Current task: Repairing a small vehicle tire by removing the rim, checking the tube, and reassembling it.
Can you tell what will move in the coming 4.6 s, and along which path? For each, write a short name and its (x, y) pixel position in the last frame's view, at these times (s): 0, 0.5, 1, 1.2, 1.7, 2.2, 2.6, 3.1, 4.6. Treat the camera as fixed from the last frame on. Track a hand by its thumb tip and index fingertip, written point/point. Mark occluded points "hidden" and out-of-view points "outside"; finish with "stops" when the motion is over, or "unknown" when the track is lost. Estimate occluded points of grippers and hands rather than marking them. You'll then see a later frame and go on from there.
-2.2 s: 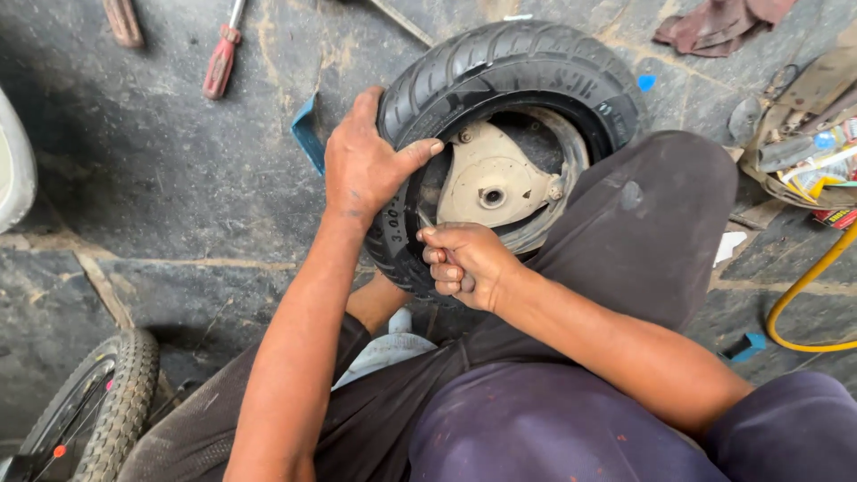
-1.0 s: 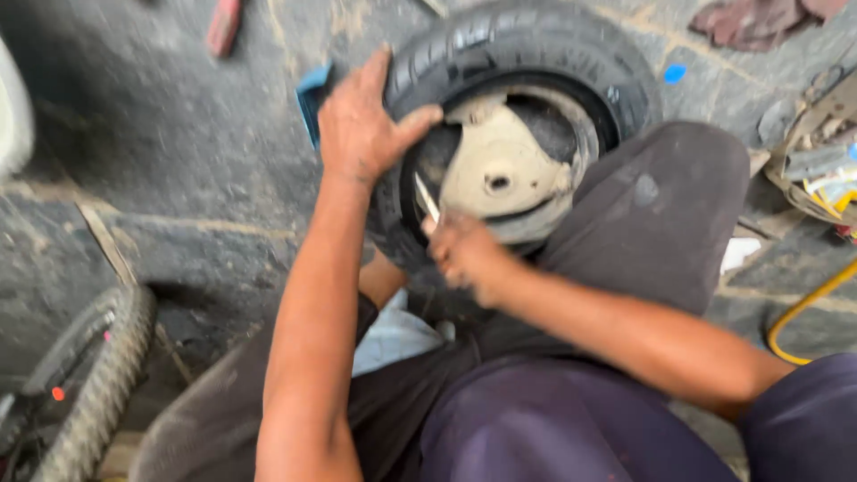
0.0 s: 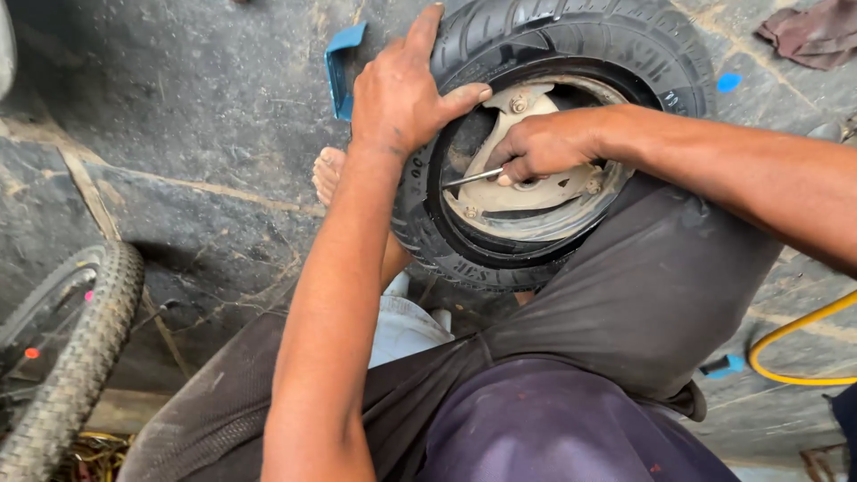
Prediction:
small black tire on cream metal rim: (542, 137) (540, 136) (555, 141) (555, 143) (531, 111) (513, 109) (527, 129) (530, 176) (537, 153)
screwdriver-like metal tire lever: (482, 175) (478, 182) (483, 185) (475, 196) (468, 218) (454, 222) (468, 220) (464, 216) (475, 164)
left hand: (485, 97)/(430, 1) (486, 91)/(433, 7) (494, 93)/(435, 23) (493, 92)/(435, 17) (487, 85)/outside (484, 86)/outside (483, 94)/(423, 26) (483, 115)/(424, 42) (480, 94)/(401, 26)
right hand: (504, 185)/(488, 178) (497, 187)/(488, 182) (503, 193)/(493, 185) (490, 206)/(486, 205) (467, 224)/(468, 233) (451, 228)/(453, 237) (468, 222)/(469, 232) (468, 239)/(465, 234) (488, 180)/(465, 173)

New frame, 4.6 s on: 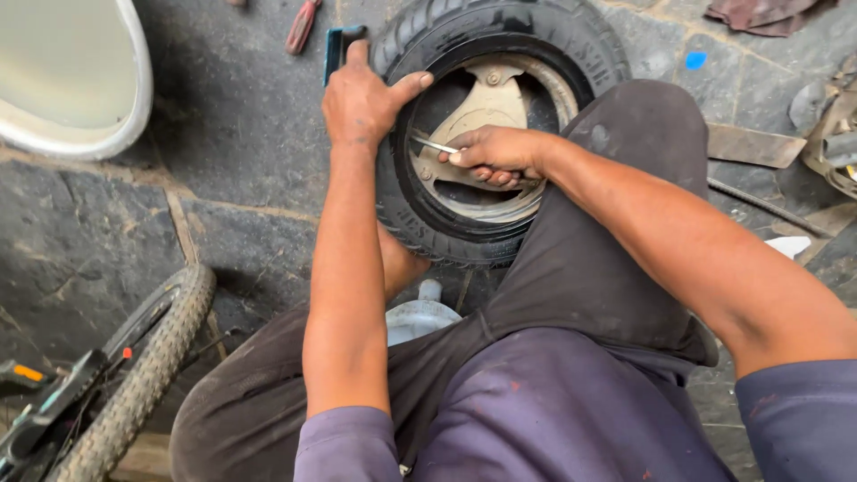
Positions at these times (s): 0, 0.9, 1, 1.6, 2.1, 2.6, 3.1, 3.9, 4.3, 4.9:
small black tire on cream metal rim: (495, 127) (487, 111) (486, 108) (469, 93) (458, 78) (481, 97) (503, 137) (493, 145) (485, 139) (471, 132)
screwdriver-like metal tire lever: (445, 149) (434, 153) (432, 158) (423, 182) (415, 177) (413, 174) (409, 195) (470, 167) (451, 182) (440, 176)
left hand: (428, 79)/(360, 42) (423, 73)/(359, 42) (424, 71)/(362, 44) (422, 74)/(358, 40) (415, 71)/(357, 38) (422, 76)/(371, 46) (432, 95)/(375, 64) stops
right hand: (456, 159)/(440, 161) (442, 155)/(429, 168) (436, 156)/(427, 171) (415, 165)/(411, 179) (413, 168)/(410, 182) (404, 187)/(405, 195) (392, 210)/(392, 220) (490, 171)/(498, 153) (468, 180)/(462, 173) (454, 166)/(448, 166)

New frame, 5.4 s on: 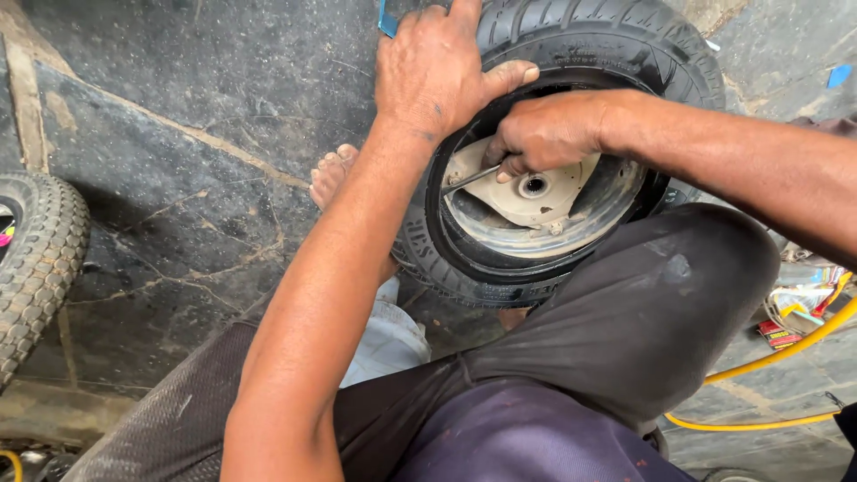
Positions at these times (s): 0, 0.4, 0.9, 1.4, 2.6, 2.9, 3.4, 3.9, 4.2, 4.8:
small black tire on cream metal rim: (556, 150) (548, 148) (554, 159) (549, 182) (544, 164) (537, 153) (524, 150) (524, 159) (515, 134) (532, 189)
screwdriver-like metal tire lever: (477, 177) (476, 175) (478, 175) (485, 189) (485, 219) (482, 232) (479, 241) (475, 249) (465, 244) (490, 225)
left hand: (530, 71)/outside (529, 70)/outside (519, 89)/(470, 1) (452, 151)/(401, 102) (448, 140)/(405, 97) (461, 130)/(402, 71) (464, 139)/(406, 75) (460, 155)/(398, 83) (461, 145)/(399, 73) (450, 168)/(388, 95)
right hand: (503, 180)/(487, 171) (494, 191)/(481, 176) (501, 179)/(484, 170) (509, 196)/(496, 182) (499, 227)/(493, 236) (488, 235)/(496, 242) (474, 247)/(476, 247) (472, 252)/(475, 257) (461, 257)/(460, 260) (512, 240)/(497, 230)

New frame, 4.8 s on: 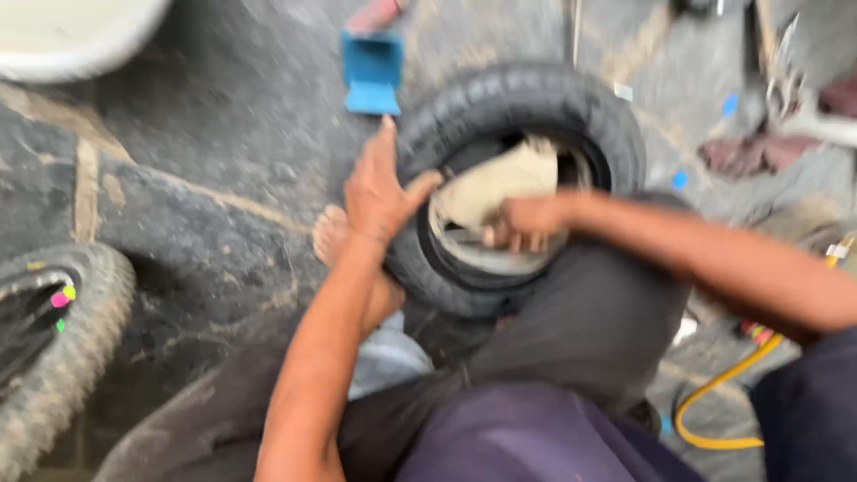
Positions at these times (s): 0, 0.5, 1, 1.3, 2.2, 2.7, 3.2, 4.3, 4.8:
small black tire on cream metal rim: (512, 190) (517, 180) (520, 192) (523, 184) (494, 145) (491, 145) (525, 209) (524, 240) (527, 234)
screwdriver-like metal tire lever: (475, 234) (467, 225) (467, 229) (467, 237) (455, 256) (457, 257) (446, 293) (501, 286) (496, 287)
left hand: (439, 178)/(383, 118) (437, 170)/(383, 106) (441, 173)/(388, 118) (446, 169)/(393, 111) (450, 167)/(396, 110) (448, 167)/(398, 114) (453, 209)/(407, 155) (453, 208)/(411, 180) (454, 209)/(416, 181)
right hand: (497, 244)/(482, 239) (495, 230)/(486, 220) (492, 235)/(478, 227) (482, 241)/(479, 241) (452, 262)/(461, 272) (454, 268)/(461, 278) (432, 320)/(435, 319) (525, 286)/(522, 276) (527, 276)/(517, 274)

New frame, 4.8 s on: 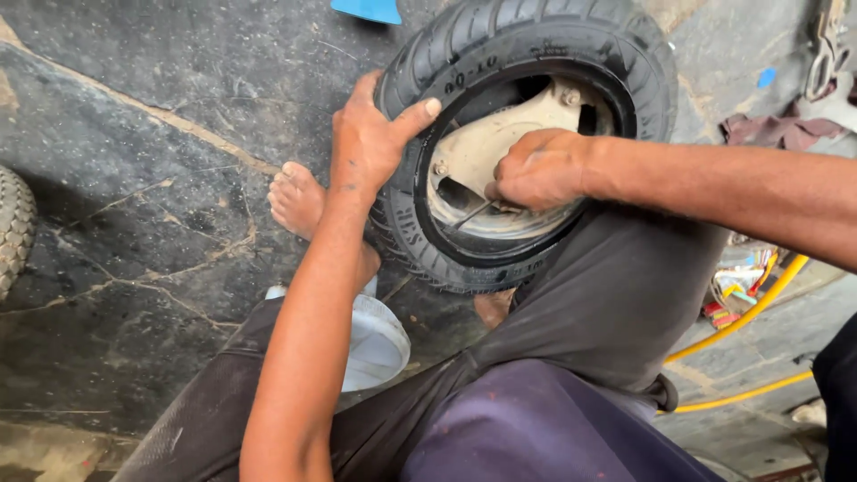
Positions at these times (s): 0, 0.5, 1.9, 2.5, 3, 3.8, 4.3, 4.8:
small black tire on cream metal rim: (520, 145) (524, 142) (460, 83) (474, 111) (470, 114) (531, 192) (517, 149) (510, 137)
screwdriver-like metal tire lever: (477, 212) (470, 213) (491, 228) (485, 245) (466, 255) (448, 282) (845, 155) (700, 128)
left hand: (434, 105)/(385, 71) (444, 102)/(391, 70) (448, 98)/(385, 40) (452, 105)/(387, 44) (448, 111)/(383, 45) (449, 127)/(373, 64) (405, 91)/(340, 31) (404, 82)/(335, 18)
right hand: (514, 198)/(501, 198) (494, 196)/(489, 195) (489, 232)/(491, 240) (479, 248)/(479, 252) (464, 272)/(463, 263) (425, 294)/(426, 300) (808, 159)/(825, 155) (629, 174)/(687, 161)

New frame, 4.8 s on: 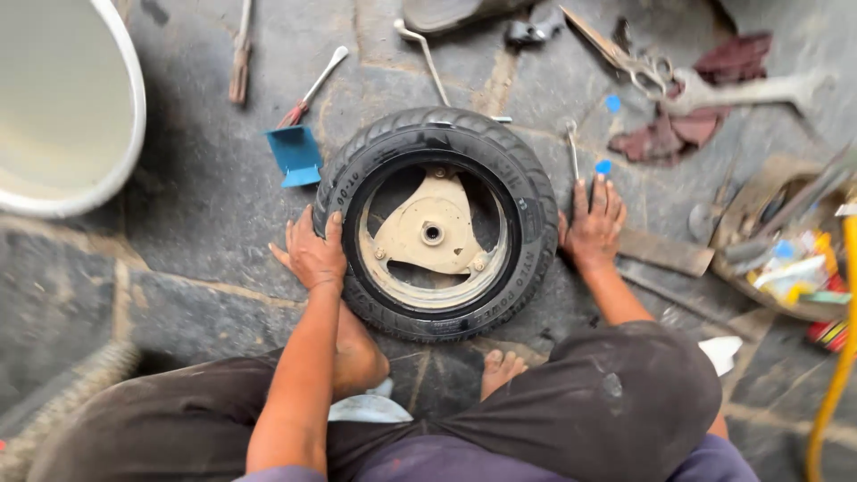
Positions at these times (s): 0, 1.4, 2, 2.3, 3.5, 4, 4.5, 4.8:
small black tire on cream metal rim: (434, 225) (403, 231) (403, 218) (419, 225) (433, 228) stops
screwdriver-like metal tire lever: (574, 158) (505, 158) (505, 158) (505, 158) hidden hidden hidden hidden
left hand: (340, 217)/(308, 209) (337, 210)/(286, 171) (366, 165)/(327, 103) (344, 169)/(312, 152) (327, 153)/(322, 157) unknown
right hand: (560, 213)/(581, 180) (471, 219)/(528, 190) (486, 212)/(532, 222) (510, 205)/(544, 202) unknown

